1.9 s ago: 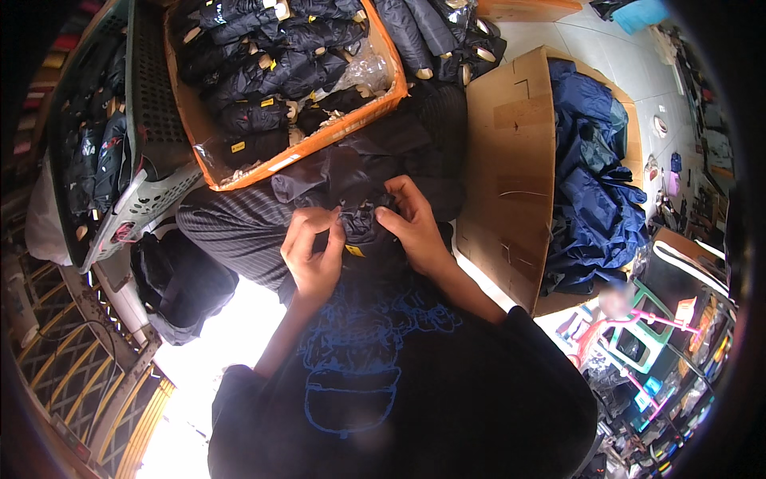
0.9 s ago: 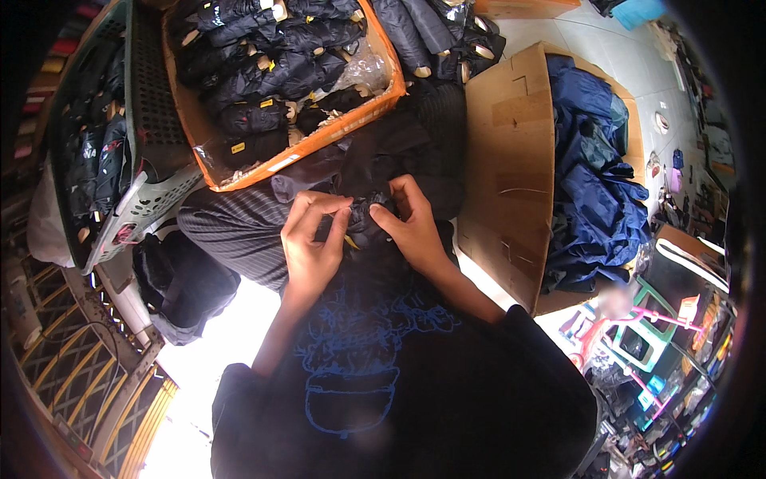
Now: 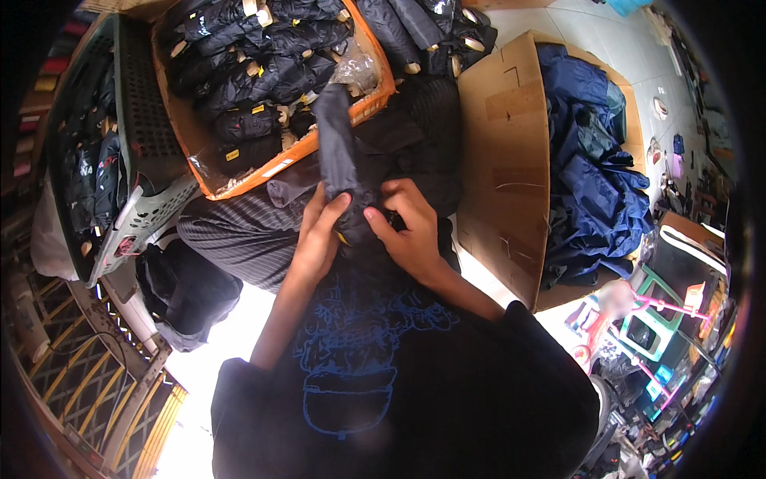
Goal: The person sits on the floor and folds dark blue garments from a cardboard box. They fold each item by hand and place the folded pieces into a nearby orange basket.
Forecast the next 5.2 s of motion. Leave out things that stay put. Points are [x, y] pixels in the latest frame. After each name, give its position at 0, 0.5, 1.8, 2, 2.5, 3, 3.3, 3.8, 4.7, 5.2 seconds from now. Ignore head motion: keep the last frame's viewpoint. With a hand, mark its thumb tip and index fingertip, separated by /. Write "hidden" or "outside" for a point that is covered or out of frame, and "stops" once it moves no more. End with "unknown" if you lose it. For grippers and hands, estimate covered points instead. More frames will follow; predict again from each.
black fabric umbrella sleeve: [336, 144] [335, 155] [343, 148] [339, 148] [356, 150] [352, 151] [346, 145] [338, 155] [341, 153] [316, 137]
folded black umbrella with yellow tag: [358, 230] [365, 235] [364, 238] [364, 238] [369, 240] [373, 236] [372, 236] [377, 239] [366, 217] [401, 221]
left hand: [348, 195]/[349, 177] [352, 215]/[355, 199] [334, 201]/[356, 189] [326, 197]/[351, 188] [333, 193]/[359, 190] [356, 214]/[367, 199] [367, 205]/[367, 189] [371, 212]/[362, 194] [332, 172]/[345, 162] [328, 173]/[300, 156]
right hand: [368, 212]/[387, 207] [372, 215]/[382, 206] [369, 219]/[383, 192] [370, 222]/[370, 198] [379, 218]/[375, 199] [395, 219]/[395, 212] [392, 217]/[394, 210] [391, 212]/[393, 204] [366, 231]/[373, 178] [418, 238]/[383, 199]

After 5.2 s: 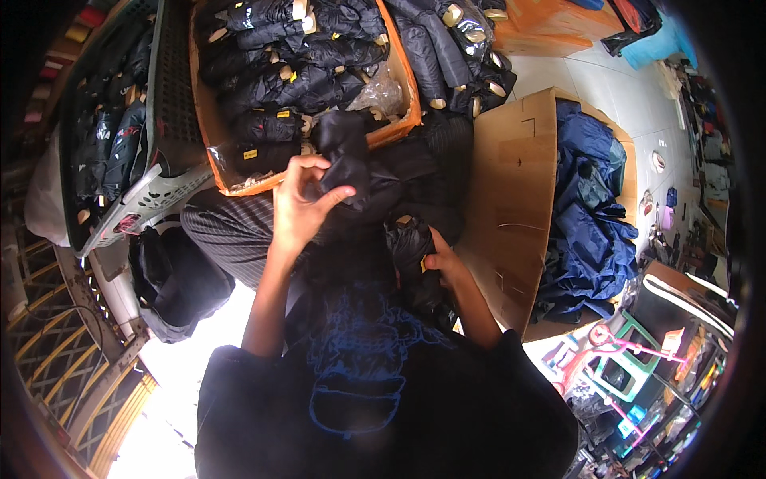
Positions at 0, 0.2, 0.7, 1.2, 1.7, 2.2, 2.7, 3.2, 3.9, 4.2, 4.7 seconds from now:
black fabric umbrella sleeve: [343, 153] [373, 154] [403, 171] [404, 169] [407, 141] [380, 135] [377, 137] [380, 126] [352, 146] [371, 134] [360, 161]
folded black umbrella with yellow tag: [409, 245] [413, 237] [406, 240] [421, 233] [454, 233] [427, 212] [418, 209] [407, 210] [401, 211] [403, 211] [389, 234]
left hand: [349, 189]/[325, 168] [376, 209]/[375, 177] [382, 189]/[381, 178] [377, 189]/[389, 174] [386, 159]/[383, 155] [390, 171]/[390, 160] [380, 177]/[376, 169] [378, 198]/[374, 193] [364, 190]/[357, 186] [368, 203]/[364, 198] [369, 214]/[367, 211]
right hand: [426, 263]/[393, 223] [441, 242]/[389, 213] [416, 274]/[391, 208] [425, 268]/[416, 204] [470, 263]/[423, 185] [420, 229]/[423, 174] [413, 225]/[417, 178] [390, 227]/[417, 177] [389, 227]/[407, 185] [387, 229]/[416, 181] [400, 221]/[398, 199]

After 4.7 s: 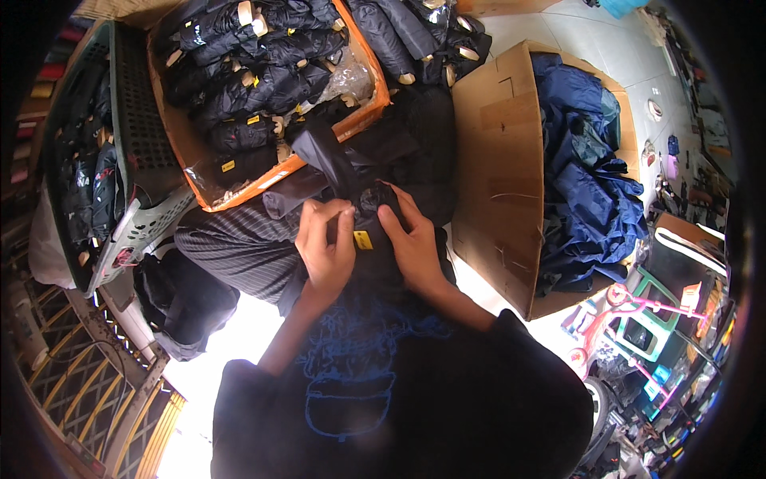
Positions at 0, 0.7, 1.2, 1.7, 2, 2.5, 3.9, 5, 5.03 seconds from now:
black fabric umbrella sleeve: [328, 156] [341, 160] [332, 165] [341, 156] [345, 154] [335, 153] [373, 164] [325, 158] [324, 158]
folded black umbrella with yellow tag: [372, 225] [359, 237] [360, 240] [360, 246] [365, 246] [362, 247] [354, 255] [356, 234] [356, 234]
left hand: [346, 209]/[342, 206] [344, 222]/[327, 212] [348, 222]/[332, 210] [340, 218]/[330, 213] [337, 220]/[332, 219] [342, 224]/[326, 215] [339, 201]/[338, 184] [336, 227]/[329, 221] [335, 227]/[329, 223]
right hand: [380, 210]/[377, 187] [360, 248]/[377, 210] [385, 198]/[380, 183] [378, 204]/[380, 195] [386, 207]/[387, 199] [378, 215]/[375, 196] [374, 238]/[370, 232] [364, 224]/[373, 202] [361, 226]/[371, 203]

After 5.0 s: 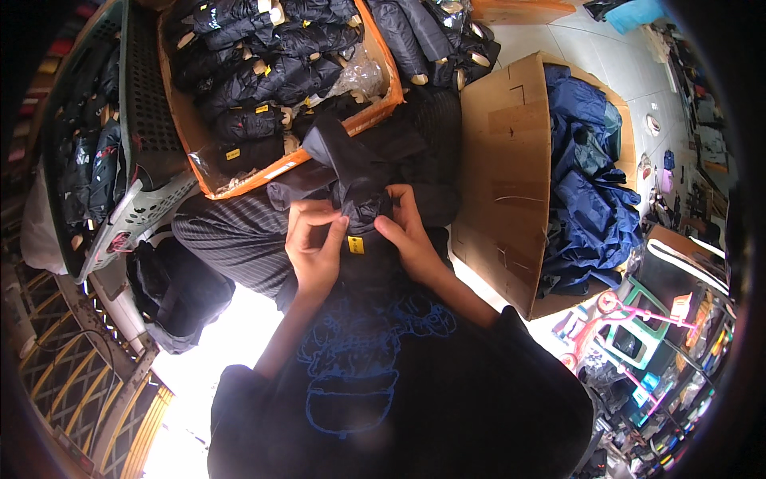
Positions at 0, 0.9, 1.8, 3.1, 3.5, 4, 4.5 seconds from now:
black fabric umbrella sleeve: [337, 150] [329, 162] [320, 161] [343, 167] [345, 160] [363, 167] [339, 158]
folded black umbrella with yellow tag: [365, 228] [377, 234] [351, 238] [365, 247] [369, 249] [359, 253] [359, 228]
left hand: [345, 220]/[339, 215] [356, 235]/[357, 230] [316, 230]/[304, 202] [344, 233]/[335, 230] [361, 234]/[340, 228] [337, 216]/[323, 215] [323, 189]/[344, 176]
right hand: [372, 220]/[381, 198] [365, 217]/[381, 210] [372, 205]/[372, 203] [383, 212]/[381, 209] [380, 217]/[383, 210] [378, 231]/[383, 224] [345, 242]/[372, 181]

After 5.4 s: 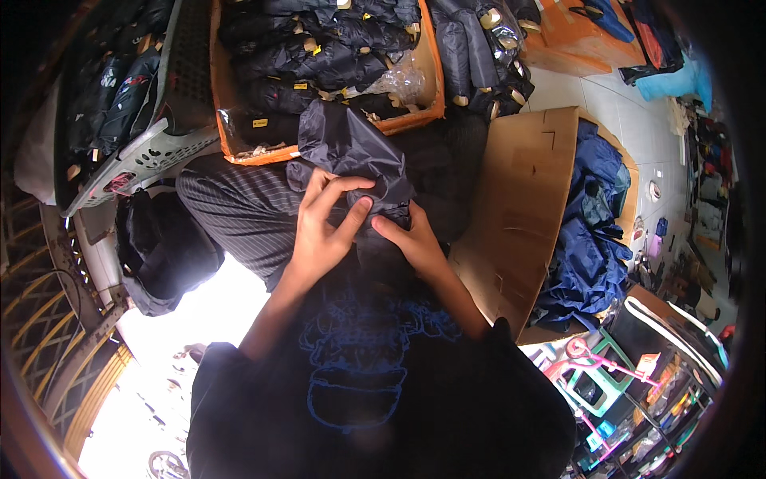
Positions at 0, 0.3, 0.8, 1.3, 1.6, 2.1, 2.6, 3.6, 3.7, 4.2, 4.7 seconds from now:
black fabric umbrella sleeve: [353, 150] [328, 138] [360, 125] [371, 129] [358, 126] [365, 133] [370, 138] [227, 130] [229, 134] [231, 151] [274, 114]
folded black umbrella with yellow tag: [385, 225] [391, 235] [389, 210] [396, 195] [421, 218] [421, 218] [415, 200] [367, 84] [359, 98] stops
folded black umbrella with yellow tag: [283, 96] [283, 96] [283, 96] [283, 96] [283, 96] [283, 96] [283, 96] [283, 96] [283, 96] [285, 91] [378, 117]
left hand: [367, 204]/[366, 187] [323, 167]/[316, 163] [352, 185]/[348, 170] [351, 171]/[343, 161] [356, 163]/[346, 156] [366, 172]/[362, 161] [373, 184]/[368, 185] [230, 172]/[228, 174] [228, 179]/[225, 181] [226, 190]/[218, 197] [261, 153]/[251, 153]
right hand: [370, 221]/[372, 196] [387, 249]/[366, 210] [384, 237]/[383, 176] [386, 220]/[396, 156] [436, 220]/[388, 176] [424, 206]/[399, 194] [402, 207]/[410, 163] [362, 97]/[343, 70] [347, 101]/[338, 82] [286, 115]/[290, 77] [392, 86]/[361, 87]

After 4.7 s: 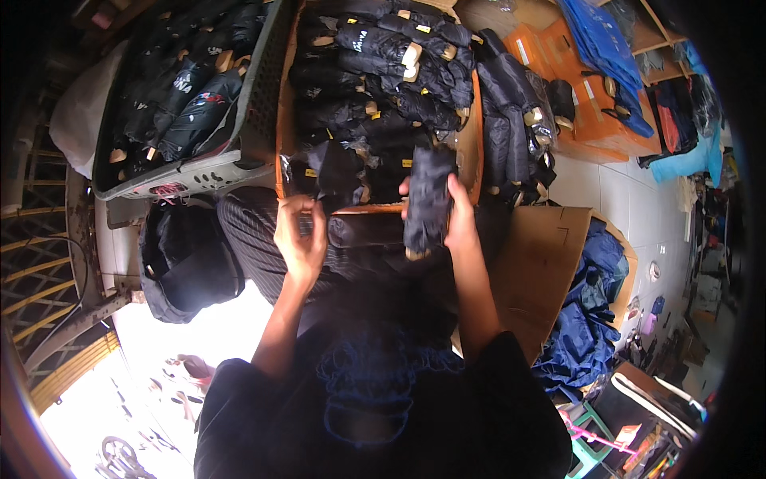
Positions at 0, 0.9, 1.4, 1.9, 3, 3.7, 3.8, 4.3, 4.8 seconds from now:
black fabric umbrella sleeve: [336, 174] [358, 187] [354, 190] [355, 196] [354, 209] [364, 212] [367, 212] [371, 213] [382, 216]
folded black umbrella with yellow tag: [429, 201] [402, 261] [406, 260] [411, 260] [378, 281] [383, 295] [384, 296] [390, 297] [397, 301]
left hand: [317, 206]/[310, 204] [373, 223]/[367, 216] [374, 232]/[371, 224] [374, 239]/[372, 227] [352, 254]/[372, 251] [351, 255]/[375, 257] [351, 256]/[375, 258] [358, 258]/[375, 259] [375, 262]/[382, 258]
right hand: [446, 175]/[417, 168] [402, 240]/[408, 224] [408, 231]/[408, 219] [400, 243]/[405, 211] [369, 279]/[391, 235] [387, 280]/[391, 256] [387, 282]/[390, 262] [401, 264]/[398, 255] [402, 263]/[402, 250]

